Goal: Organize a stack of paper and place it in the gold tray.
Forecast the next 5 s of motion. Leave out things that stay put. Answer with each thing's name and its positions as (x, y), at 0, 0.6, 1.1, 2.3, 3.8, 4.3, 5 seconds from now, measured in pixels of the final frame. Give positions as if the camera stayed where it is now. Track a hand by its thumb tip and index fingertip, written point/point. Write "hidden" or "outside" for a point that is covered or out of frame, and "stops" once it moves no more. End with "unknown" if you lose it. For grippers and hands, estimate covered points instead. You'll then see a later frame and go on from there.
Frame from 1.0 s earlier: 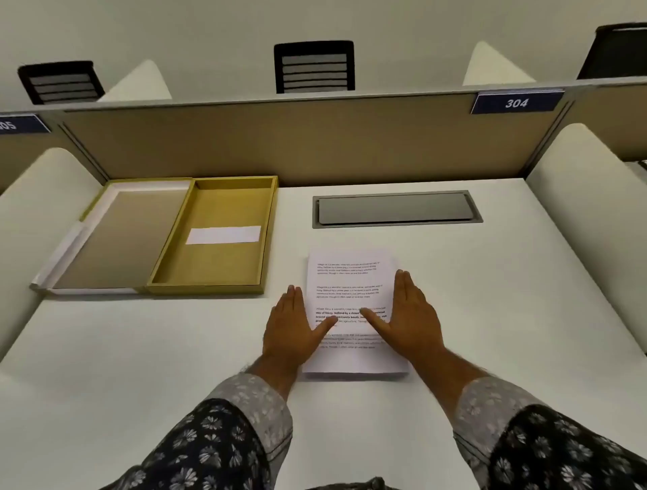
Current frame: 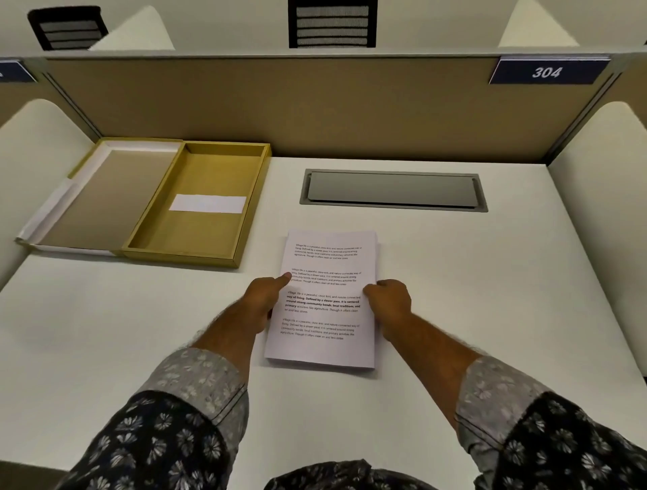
stack of printed white paper: (326, 297) (322, 299) (331, 289) (333, 293) (165, 194) (179, 186) (169, 186)
left hand: (291, 275)/(289, 286) (302, 302)/(293, 284) (297, 296)/(283, 275) (302, 319)/(295, 295) (153, 211)/(159, 206) (170, 206)/(170, 194) (168, 219)/(158, 195)
right hand: (369, 291)/(367, 294) (350, 298)/(363, 278) (359, 292)/(369, 270) (362, 315)/(359, 291) (199, 210)/(213, 206) (208, 227)/(222, 209) (211, 233)/(228, 211)

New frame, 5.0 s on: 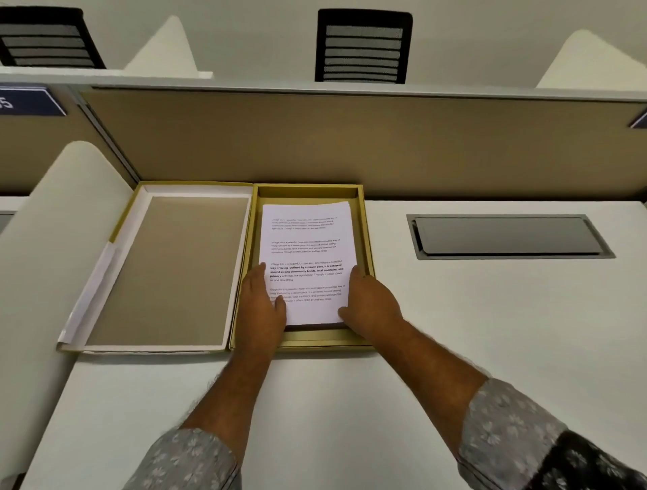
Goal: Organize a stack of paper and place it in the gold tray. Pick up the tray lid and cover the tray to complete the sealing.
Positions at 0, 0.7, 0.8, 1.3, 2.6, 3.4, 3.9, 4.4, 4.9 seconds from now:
stack of printed white paper: (307, 263) (295, 271) (295, 271) (295, 271) (295, 271) hidden hidden hidden hidden
gold tray lid with white paper: (170, 267) (170, 267) (170, 267) (174, 269) (172, 230) (290, 235) (310, 266) stops
left hand: (280, 296)/(263, 266) (142, 345)/(121, 359) (133, 345)/(105, 363) (140, 349)/(140, 351) (197, 325)/(151, 318) (206, 312)/(215, 310) (235, 326)/(231, 319) (242, 321)/(234, 313) (244, 318)/(239, 306)
right hand: (340, 311)/(352, 279) (265, 331)/(259, 293) (258, 342)/(241, 309) (252, 352)/(235, 316) (69, 241)/(91, 249) (361, 284)/(345, 278) (385, 328)/(382, 330) (383, 313)/(388, 297) (384, 315)/(384, 300)

